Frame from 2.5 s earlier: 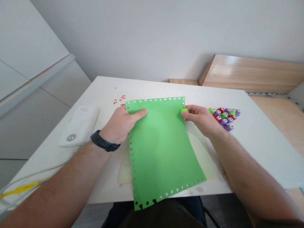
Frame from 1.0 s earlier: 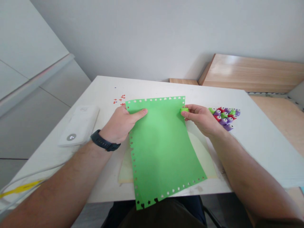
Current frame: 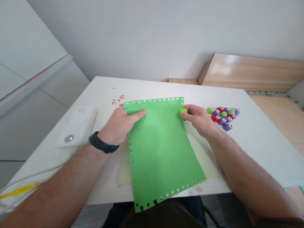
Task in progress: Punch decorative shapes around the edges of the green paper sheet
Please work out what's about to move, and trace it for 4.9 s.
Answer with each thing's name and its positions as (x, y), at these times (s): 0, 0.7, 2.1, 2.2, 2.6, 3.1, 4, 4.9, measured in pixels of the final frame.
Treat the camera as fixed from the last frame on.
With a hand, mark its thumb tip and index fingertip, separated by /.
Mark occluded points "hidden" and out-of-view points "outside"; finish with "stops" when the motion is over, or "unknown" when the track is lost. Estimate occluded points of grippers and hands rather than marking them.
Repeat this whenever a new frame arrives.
small green craft punch: (183, 111) (182, 112) (184, 110) (186, 108) (186, 106) (187, 105) (185, 109) (185, 110)
right hand: (179, 114)/(180, 111) (178, 114)/(179, 111) (180, 112)/(181, 108) (181, 111)/(182, 107) (185, 105)/(184, 106) (188, 103)/(186, 106) (183, 110)/(181, 108) (183, 112)/(181, 107)

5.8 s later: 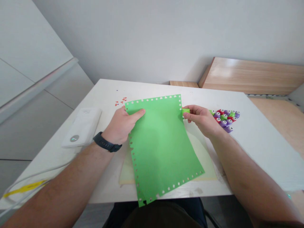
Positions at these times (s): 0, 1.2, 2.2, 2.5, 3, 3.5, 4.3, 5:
right hand: (183, 115)/(182, 110) (184, 114)/(183, 109) (182, 117)/(182, 111) (181, 117)/(181, 111) (181, 116)/(181, 112) (181, 118)/(180, 114) (179, 119)/(180, 115) (179, 119)/(178, 116)

